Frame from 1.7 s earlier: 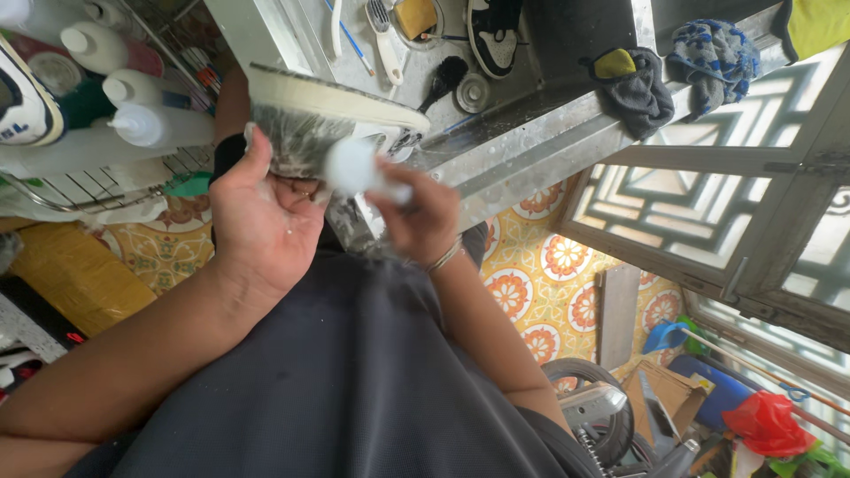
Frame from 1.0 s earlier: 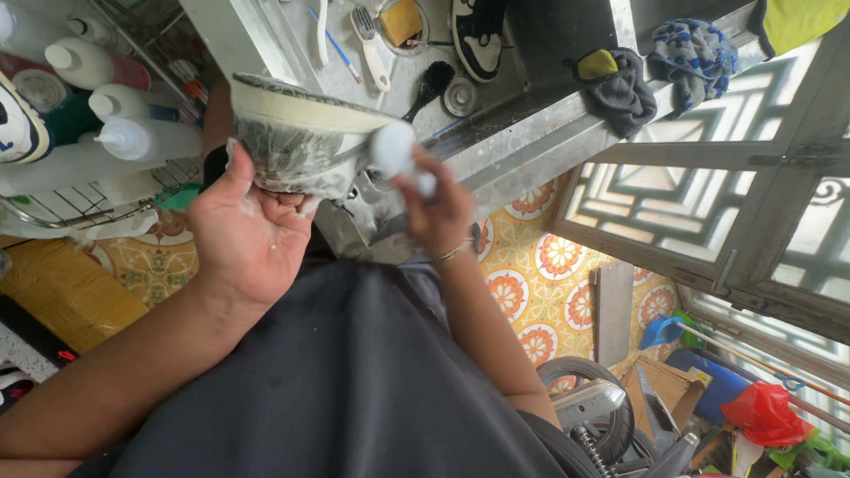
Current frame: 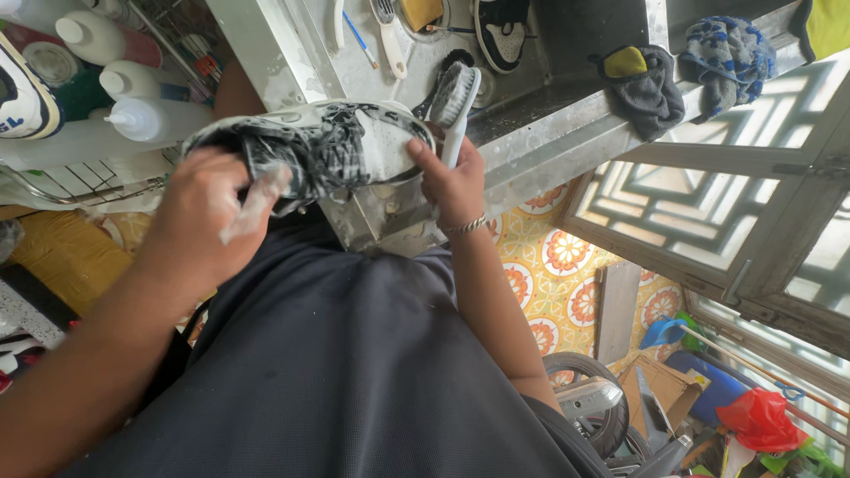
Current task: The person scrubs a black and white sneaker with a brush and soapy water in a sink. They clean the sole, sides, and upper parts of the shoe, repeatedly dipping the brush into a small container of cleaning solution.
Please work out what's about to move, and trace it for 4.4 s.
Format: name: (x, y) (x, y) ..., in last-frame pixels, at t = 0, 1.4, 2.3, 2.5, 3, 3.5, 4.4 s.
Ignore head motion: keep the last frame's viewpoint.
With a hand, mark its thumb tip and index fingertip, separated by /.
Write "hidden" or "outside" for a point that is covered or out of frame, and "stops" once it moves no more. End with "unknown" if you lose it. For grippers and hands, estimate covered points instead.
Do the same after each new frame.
black and white sneaker: (316, 151) (342, 156) (342, 162) (342, 146) (345, 127) (340, 120) (338, 115)
white scrub brush: (456, 106) hidden outside outside outside (478, 23) (455, 30)
small white plastic cup: hidden hidden hidden hidden (397, 152) (442, 56) (449, 56)
left hand: (281, 179)/(258, 202) (335, 153)/(343, 150) (342, 150)/(353, 154) (344, 131)/(357, 136) (342, 113)/(351, 116) (336, 105)/(341, 104) (331, 97)/(342, 90)
right hand: (416, 144)/(423, 134) outside outside outside (395, 120)/(399, 106) (458, 72)/(476, 55) (462, 45)/(451, 50)

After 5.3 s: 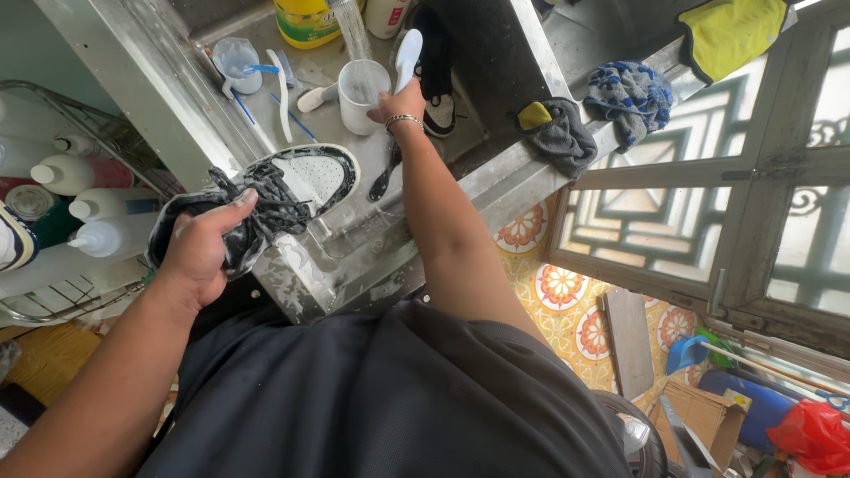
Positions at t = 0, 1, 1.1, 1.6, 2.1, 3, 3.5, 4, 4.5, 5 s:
black and white sneaker: (259, 202) (256, 206) (255, 211) (249, 210) (244, 222) (311, 235) (318, 233) stops
white scrub brush: (406, 60) (392, 99) (403, 102) (371, 135) (384, 155) (354, 232) (310, 270) (327, 243) (375, 220) (355, 245)
small white plastic cup: (364, 96) (366, 137) (361, 144) stops
left hand: (249, 194)/(265, 190) (237, 189)/(259, 184) (235, 189)/(256, 182) (229, 185)/(251, 176) (175, 189)/(236, 174) (267, 227)/(312, 217) (261, 212)/(323, 234) (266, 215)/(316, 216) (266, 225)/(322, 224) (260, 218)/(313, 211)
right hand: (380, 97)/(403, 81) (387, 141)/(397, 129) (395, 134)/(418, 126) (386, 140)/(389, 144) (393, 183)/(396, 146) (350, 258)/(362, 237) (328, 284)/(341, 260) (343, 259)/(357, 232) (362, 243)/(376, 223) (355, 268)/(367, 248)

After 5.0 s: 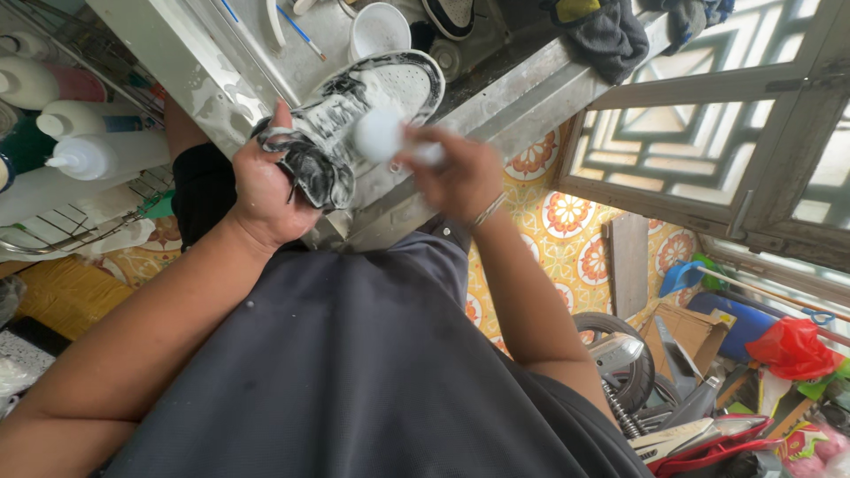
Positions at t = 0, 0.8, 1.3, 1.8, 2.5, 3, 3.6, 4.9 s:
black and white sneaker: (348, 126) (349, 122) (351, 122) (357, 135) (348, 151) (344, 153) (342, 155) (369, 129)
white scrub brush: (390, 139) (375, 157) (350, 164) (362, 166) (427, 144) (401, 161) (463, 123) (388, 166)
left hand: (281, 105)/(340, 100) (279, 107)/(341, 100) (288, 110)/(352, 116) (300, 120)/(365, 143) (307, 209)/(370, 160) (310, 200)/(367, 156) (316, 202)/(368, 165) (246, 124)/(366, 97)
right hand: (390, 168)/(404, 142) (381, 178)/(393, 155) (376, 182)/(386, 156) (390, 176)/(409, 153) (408, 172)/(426, 155) (405, 187)/(421, 166) (441, 143)/(460, 134) (395, 187)/(411, 166)

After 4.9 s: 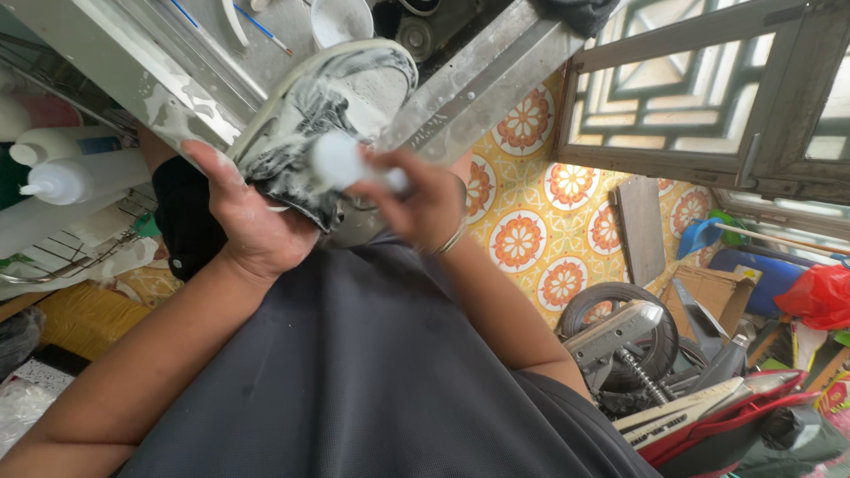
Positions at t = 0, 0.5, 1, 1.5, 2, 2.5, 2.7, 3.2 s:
black and white sneaker: (319, 130) (301, 139) (294, 173) (283, 83) (306, 7) outside outside outside
white scrub brush: (351, 165) (496, 100) (420, 100) (414, 109) (475, 107) outside outside (383, 34)
small white plastic cup: (341, 21) (341, 21) (341, 21) (341, 21) (341, 21) (341, 21) (362, 31) (358, 87)
left hand: (181, 142)/(316, 97) (316, 181)/(305, 146) (242, 68)/(276, 82) (127, 125)/(197, 20) outside outside outside outside
right hand: (360, 185)/(374, 162) (498, 121)/(511, 108) (405, 140)/(417, 108) (392, 142)/(392, 133) (443, 129)/(451, 119) (393, 20)/(415, 3) (382, 24)/(397, 11) (385, 96)/(412, 64)

